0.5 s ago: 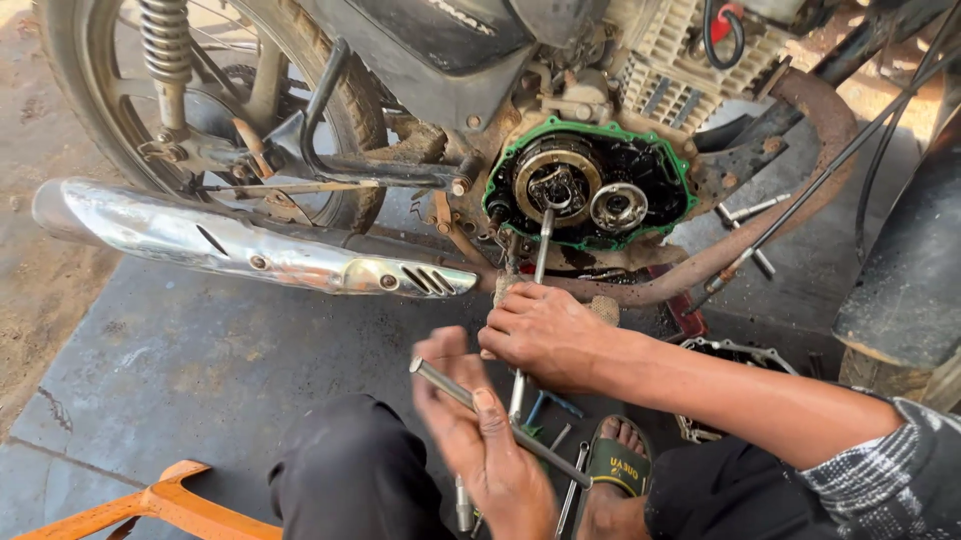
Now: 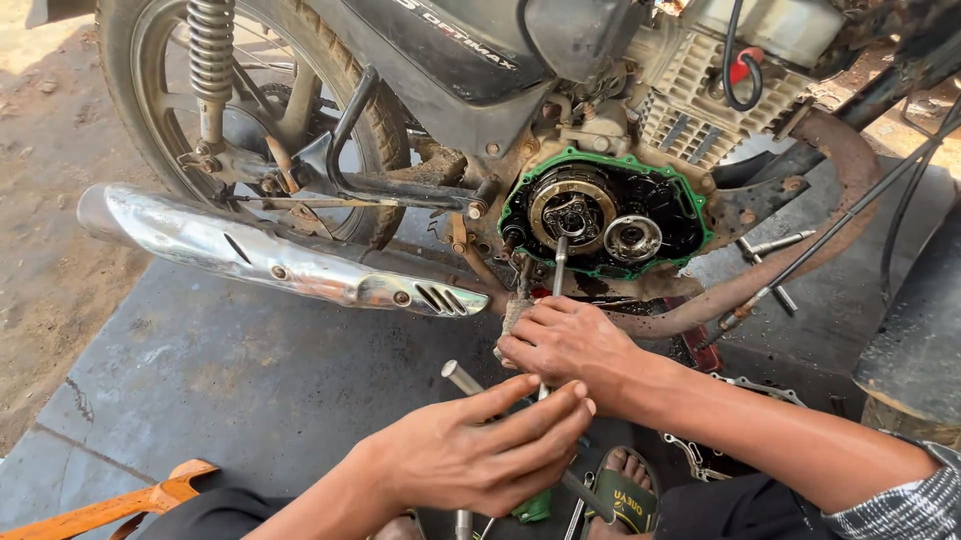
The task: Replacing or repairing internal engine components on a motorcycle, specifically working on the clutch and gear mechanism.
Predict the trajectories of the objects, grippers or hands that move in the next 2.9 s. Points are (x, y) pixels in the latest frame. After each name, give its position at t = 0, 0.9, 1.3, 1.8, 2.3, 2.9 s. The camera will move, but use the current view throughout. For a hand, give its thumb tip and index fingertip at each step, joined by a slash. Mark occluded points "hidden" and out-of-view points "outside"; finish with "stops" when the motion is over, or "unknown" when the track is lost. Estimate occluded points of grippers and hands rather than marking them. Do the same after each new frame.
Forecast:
steel T-handle socket wrench: (547, 375) (557, 346) (557, 356) (558, 349) (540, 334) (528, 348)
left hand: (535, 475)/(577, 443) (570, 439)/(576, 415) (587, 441)/(574, 401) (611, 454)/(579, 433) (557, 398)/(548, 375) (462, 353)/(431, 335)
right hand: (515, 371)/(513, 352) (582, 433)/(561, 372) (613, 446)/(607, 398) (667, 424)/(636, 409) (545, 446)/(520, 445) (548, 469)/(559, 456)

